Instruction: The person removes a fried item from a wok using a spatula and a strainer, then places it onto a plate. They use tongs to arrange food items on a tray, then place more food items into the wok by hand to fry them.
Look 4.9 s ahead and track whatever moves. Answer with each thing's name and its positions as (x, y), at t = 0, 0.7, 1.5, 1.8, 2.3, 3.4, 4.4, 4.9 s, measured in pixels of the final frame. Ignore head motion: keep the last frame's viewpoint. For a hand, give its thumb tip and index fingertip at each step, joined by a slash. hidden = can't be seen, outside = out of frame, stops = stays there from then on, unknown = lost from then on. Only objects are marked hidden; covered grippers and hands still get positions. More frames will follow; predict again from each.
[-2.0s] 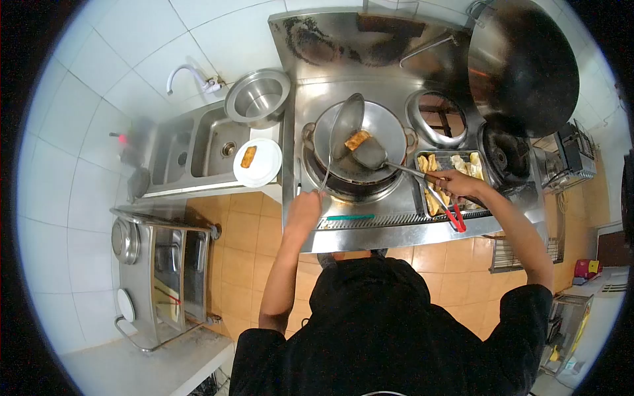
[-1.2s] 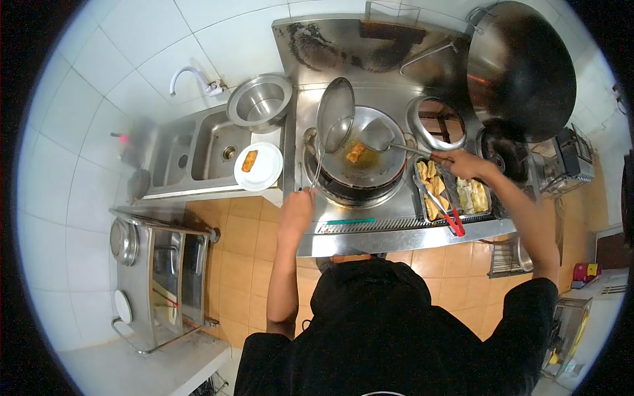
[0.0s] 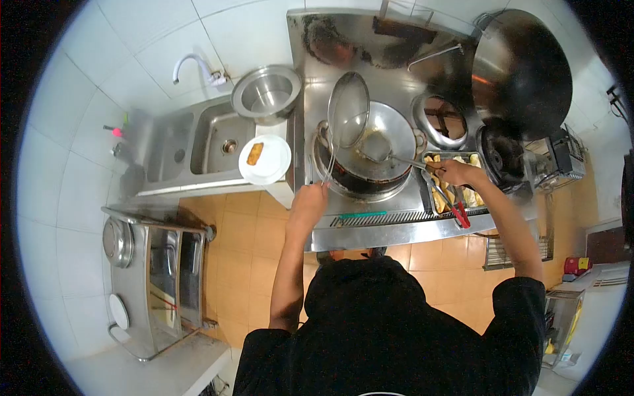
wire mesh strainer: (349, 110) (367, 116) (361, 130) (357, 130) (355, 131) (366, 146) (367, 130) (370, 130)
metal spatula with wooden handle: (375, 147) (396, 153) (384, 122) (409, 127) (398, 146) (382, 107) (388, 108) (392, 101)
golden fried roll: hidden (373, 142) (393, 146) (393, 146) (380, 147) (383, 147) (380, 134) (382, 130)
left hand: (326, 181)/(320, 190) (336, 171)/(329, 176) (343, 179)/(339, 193) (341, 183)/(339, 198) (346, 188)/(337, 199) (351, 196)/(349, 211) (359, 196)/(363, 212) (361, 194)/(364, 210)
right hand: (435, 170)/(425, 161) (458, 154)/(441, 150) (453, 139)/(440, 131) (470, 142)/(458, 134) (453, 138)/(440, 138) (458, 133)/(448, 123) (437, 192)/(435, 172) (425, 205)/(428, 182)

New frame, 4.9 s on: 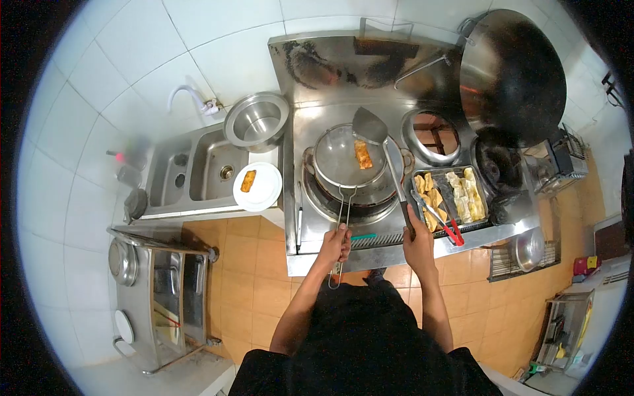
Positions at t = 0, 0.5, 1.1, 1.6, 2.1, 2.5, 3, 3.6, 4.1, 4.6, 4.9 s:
wire mesh strainer: (350, 156) (356, 160) (358, 153) (361, 154) (358, 158) (358, 155) (382, 153) (391, 164) (392, 164) (393, 169) (387, 155)
metal spatula with wooden handle: (369, 126) (363, 143) (347, 150) (353, 153) (352, 153) (360, 149) (382, 148) (386, 159) (387, 159) (391, 162) (384, 149)
golden fried roll: (364, 154) (353, 167) (357, 162) (359, 163) (356, 165) (352, 160) (364, 161) (368, 175) (368, 174) (376, 177) (369, 162)
left hand: (343, 221)/(347, 236) (349, 228)/(351, 243) (368, 220)/(370, 226) (368, 227)/(368, 232) (368, 224)/(368, 229) (370, 225)/(367, 229) (384, 233)/(379, 236) (410, 240)/(404, 245) (408, 239)/(403, 243) (412, 237)/(406, 242) (409, 231)/(402, 237)
right hand: (408, 229)/(410, 205) (383, 250)/(390, 225) (363, 258)/(372, 228) (352, 270)/(371, 244) (354, 271)/(372, 237) (355, 268)/(374, 246) (441, 245)/(454, 223) (451, 243)/(458, 217) stops

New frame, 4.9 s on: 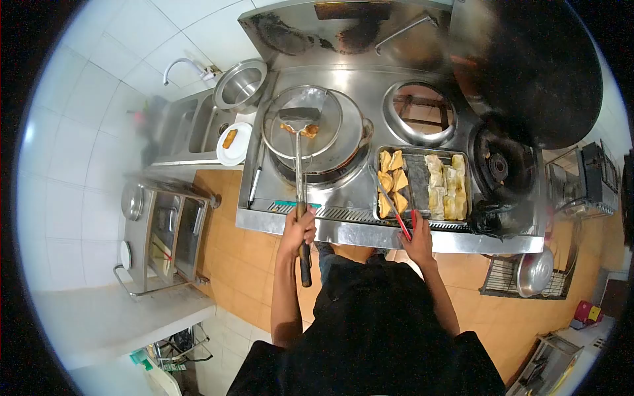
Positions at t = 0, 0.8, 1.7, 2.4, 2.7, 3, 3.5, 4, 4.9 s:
wire mesh strainer: (302, 123) (307, 134) (312, 130) (310, 134) (299, 112) (307, 141) (310, 137) (311, 135) hidden
golden fried roll: (301, 130) (319, 134) (322, 134) (319, 136) (309, 112) (315, 138) (319, 136) (319, 137) hidden
left hand: (315, 208)/(310, 212) (319, 206)/(316, 211) (318, 207)/(312, 216) (316, 212)/(311, 219) (312, 205)/(309, 210) (318, 203)/(314, 210) (317, 202)/(313, 211) (317, 203)/(311, 212) (279, 181)/(274, 190)

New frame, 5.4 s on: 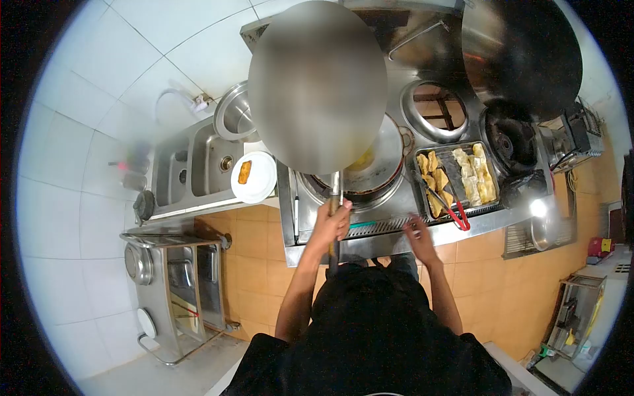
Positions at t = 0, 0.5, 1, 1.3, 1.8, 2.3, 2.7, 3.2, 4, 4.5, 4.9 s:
wire mesh strainer: hidden (359, 120) (360, 139) (357, 127) (354, 132) (355, 125) (352, 127) (345, 125) (352, 136) (349, 130) (348, 143)
metal spatula with wooden handle: hidden hidden (354, 131) (352, 122) (350, 127) (350, 120) (348, 122) (340, 121) (345, 130) (344, 124) (339, 136)
golden fried roll: hidden hidden (340, 120) (333, 107) (319, 117) (317, 113) (316, 117) (307, 121) (324, 144) (320, 139) (325, 155)
left hand: (349, 200)/(346, 208) (375, 216)/(372, 222) (374, 222)/(370, 230) (381, 228)/(376, 234) (385, 230)/(381, 236) (387, 229)/(382, 233) (384, 233)/(381, 236) (380, 236)/(377, 240) (381, 234)/(377, 238) stops
right hand: (403, 227)/(409, 215) (353, 267)/(356, 266) (356, 276)/(360, 273) (364, 283)/(364, 275) (372, 285)/(369, 277) (372, 284)/(367, 273) (371, 288)/(366, 280) stops

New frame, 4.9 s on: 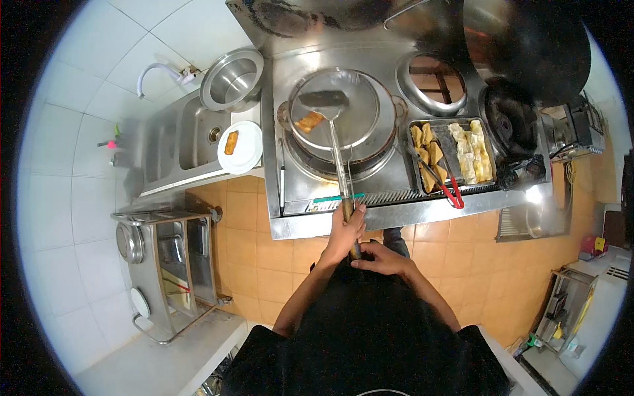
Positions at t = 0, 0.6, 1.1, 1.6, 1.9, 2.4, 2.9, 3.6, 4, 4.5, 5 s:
wire mesh strainer: (334, 109) (335, 93) (332, 96) (328, 95) (332, 123) (334, 116) (340, 105) (342, 103) (333, 100) (331, 110) (334, 122)
metal spatula with wooden handle: (325, 102) (328, 90) (329, 89) (324, 88) (325, 113) (326, 105) (347, 97) (335, 93) (341, 86) (368, 77) (364, 138)
golden fried roll: (309, 122) (307, 112) (308, 110) (305, 109) (314, 132) (314, 124) (321, 109) (322, 112) (315, 107) (312, 110) (317, 118)
left hand: (364, 203)/(360, 209) (367, 211)/(363, 214) (364, 208)/(360, 211) (360, 210)/(358, 213) (357, 205)/(354, 211) (359, 202)/(356, 207) (368, 205)/(362, 213) (346, 196)/(364, 208) (345, 190)/(357, 202) (327, 196)/(332, 209) (310, 204)/(312, 218)
right hand: (353, 262)/(352, 255) (354, 269)/(350, 259) (350, 266)/(349, 260) (347, 266)/(351, 260) (345, 266)/(346, 258) (347, 263)/(348, 254) (345, 258)/(354, 246) (351, 252)/(356, 247) (355, 249)/(358, 239) (420, 230)/(418, 218) (504, 181)/(492, 157)

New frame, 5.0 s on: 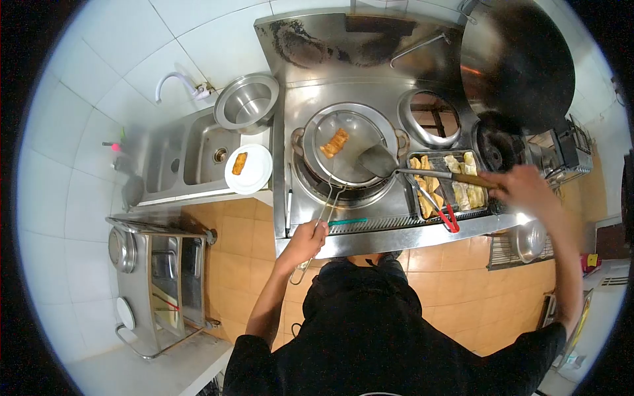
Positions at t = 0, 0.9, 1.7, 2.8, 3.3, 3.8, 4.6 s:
wire mesh strainer: (350, 148) (352, 148) (355, 159) (346, 144) (347, 146) (345, 139) (343, 86)
metal spatula with wooden handle: (377, 161) (369, 146) (375, 151) (339, 115) (362, 96) (366, 103) (353, 75)
golden fried roll: (335, 143) (350, 138) (355, 145) (336, 139) (347, 137) (356, 137) hidden
left hand: (324, 221)/(324, 235) (326, 224)/(326, 235) (328, 231)/(330, 242) (327, 220)/(330, 233) (329, 221)/(331, 233) (333, 214)/(337, 227) (344, 190)/(347, 203)
right hand: (497, 194)/(486, 175) (490, 165)/(475, 147) (496, 159)/(481, 144) (439, 201)/(439, 180) (423, 216)/(427, 197) (427, 217)/(431, 200) (460, 185)/(457, 162)

